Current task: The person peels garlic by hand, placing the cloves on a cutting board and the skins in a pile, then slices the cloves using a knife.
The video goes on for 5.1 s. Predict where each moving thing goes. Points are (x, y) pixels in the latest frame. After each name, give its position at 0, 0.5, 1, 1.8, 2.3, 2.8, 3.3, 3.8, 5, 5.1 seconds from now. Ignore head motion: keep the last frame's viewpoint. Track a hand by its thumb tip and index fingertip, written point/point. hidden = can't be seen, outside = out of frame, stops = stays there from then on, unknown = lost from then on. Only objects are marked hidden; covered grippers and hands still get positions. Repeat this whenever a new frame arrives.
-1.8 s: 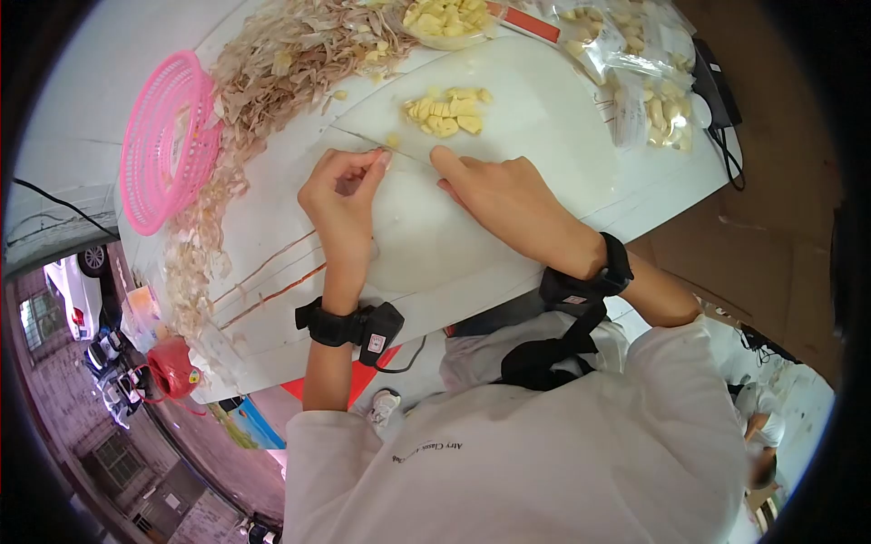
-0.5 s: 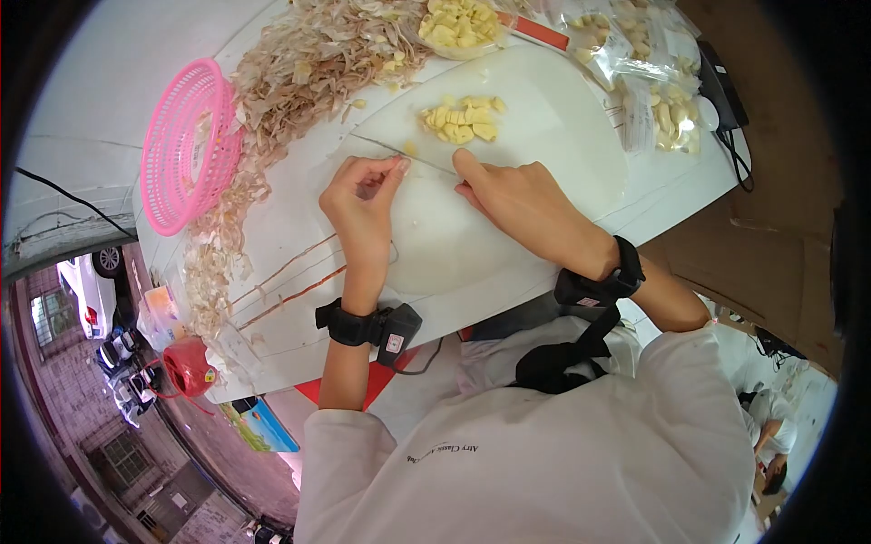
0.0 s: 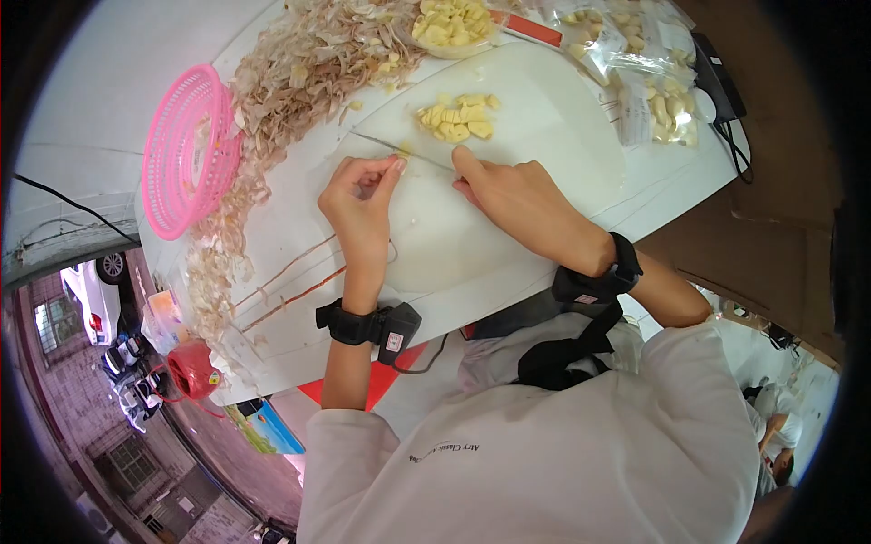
right hand: (466, 187)/(469, 169) (463, 188)/(476, 175) (464, 189)/(477, 175) (470, 193)/(474, 177) (469, 194)/(473, 179) (481, 197)/(471, 175) (479, 192)/(467, 174) (475, 191)/(458, 167) (461, 191)/(468, 172) (460, 191)/(469, 173)

